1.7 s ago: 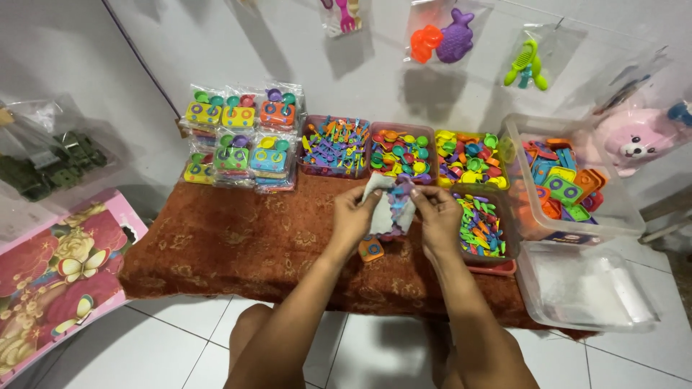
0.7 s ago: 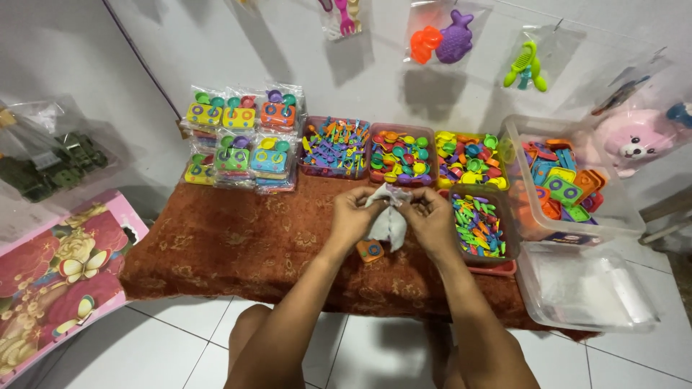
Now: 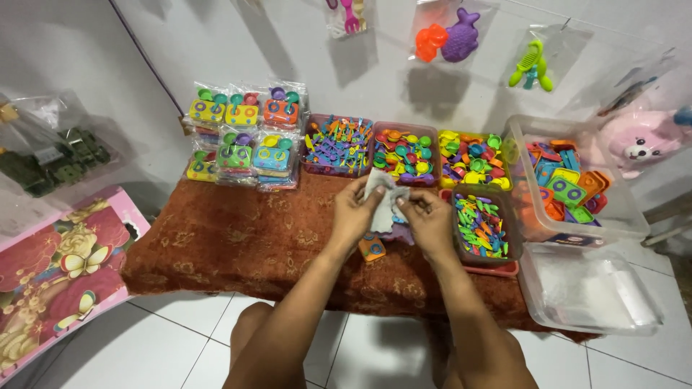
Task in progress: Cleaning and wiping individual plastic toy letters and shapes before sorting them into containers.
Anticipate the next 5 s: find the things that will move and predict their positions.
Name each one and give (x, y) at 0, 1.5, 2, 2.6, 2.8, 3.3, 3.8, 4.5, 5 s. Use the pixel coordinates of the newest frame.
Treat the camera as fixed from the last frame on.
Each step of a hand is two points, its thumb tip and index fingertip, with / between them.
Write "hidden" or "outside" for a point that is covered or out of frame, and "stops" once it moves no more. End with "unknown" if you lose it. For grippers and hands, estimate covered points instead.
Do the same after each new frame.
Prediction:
purple and white wiping cloth: (386, 205) (392, 204) (392, 196) (396, 193) (393, 192) (391, 192) (359, 181) (347, 179) (355, 181)
bunch of blue toy utensils: hidden hidden (406, 183) (409, 185) (405, 187) (407, 193) (424, 193) (395, 258) (395, 258)
left hand: (383, 191)/(378, 179) (392, 211)/(388, 193) (392, 205)/(383, 192) (390, 208)/(386, 194) (389, 201)/(385, 192) (382, 200)/(382, 195) (358, 192)/(363, 184) (290, 169)/(324, 156) (293, 167)/(331, 153)
right hand: (400, 201)/(404, 194) (405, 207)/(405, 194) (402, 202)/(407, 193) (409, 195)/(414, 191) (408, 195)/(412, 189) (426, 186)/(426, 180) (424, 195)/(428, 189) (486, 208)/(487, 207) (472, 226)/(473, 219)

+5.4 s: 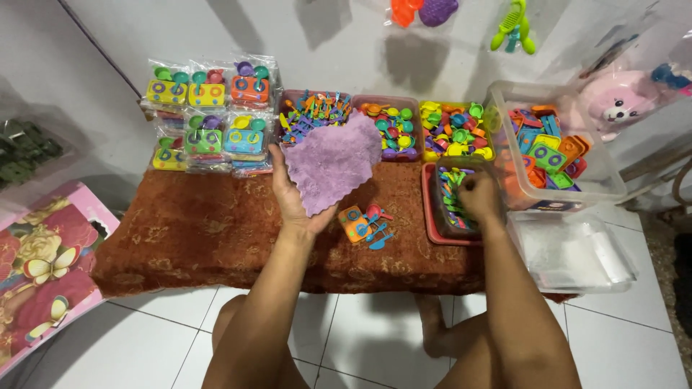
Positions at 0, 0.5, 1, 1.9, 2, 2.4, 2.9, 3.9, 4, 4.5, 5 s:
purple and white wiping cloth: (332, 161) (365, 185) (370, 191) (369, 194) (370, 193) (371, 188) (361, 194) (358, 189) (357, 188) (360, 190) (363, 194)
pair of green toy knives: hidden (427, 166) (369, 187) (377, 182) (365, 190) (364, 183) (361, 182) (356, 181) (355, 179) (356, 185) hidden
left hand: (270, 148)/(306, 132) (320, 150)/(363, 150) (343, 153)/(367, 160) (346, 157)/(377, 162) (342, 157)/(371, 161) (332, 150)/(361, 157) (341, 160)/(370, 166) (329, 158)/(358, 164) (331, 156)/(360, 161) (330, 165)/(353, 166) (344, 164)/(365, 170)
right hand: (461, 189)/(461, 190) (427, 172)/(430, 162) (373, 196)/(370, 192) (388, 189)/(381, 189) (376, 199)/(367, 200) (417, 159)/(416, 171) (365, 202)/(358, 193) (372, 197)/(368, 193) (370, 196)/(364, 194) (380, 184)/(371, 179) (370, 193)/(362, 188)

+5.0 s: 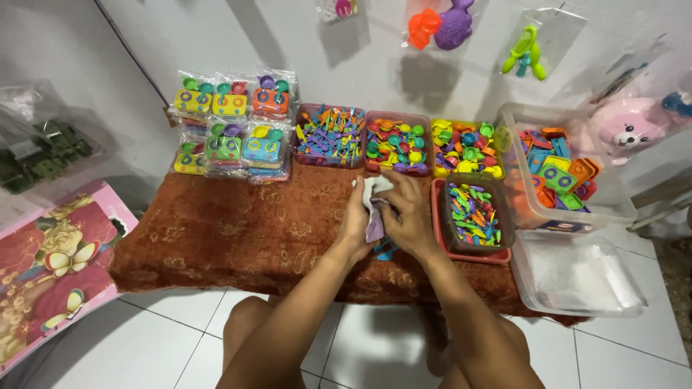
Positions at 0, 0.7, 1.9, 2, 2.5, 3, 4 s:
pair of green toy knives: hidden hidden (381, 194) (383, 197) (377, 186) (388, 180) (385, 190)
left hand: (357, 176)/(377, 183) (377, 188)/(385, 197) (366, 186)/(377, 189) (373, 189)/(383, 195) (367, 184)/(378, 188) (382, 193)/(381, 191) (372, 190)/(377, 191)
right hand: (382, 204)/(375, 199) (393, 194)/(385, 190) (403, 190)/(395, 185) (392, 197)/(382, 190) (395, 197)/(389, 196) (400, 193)/(393, 192) (389, 195)/(388, 189)

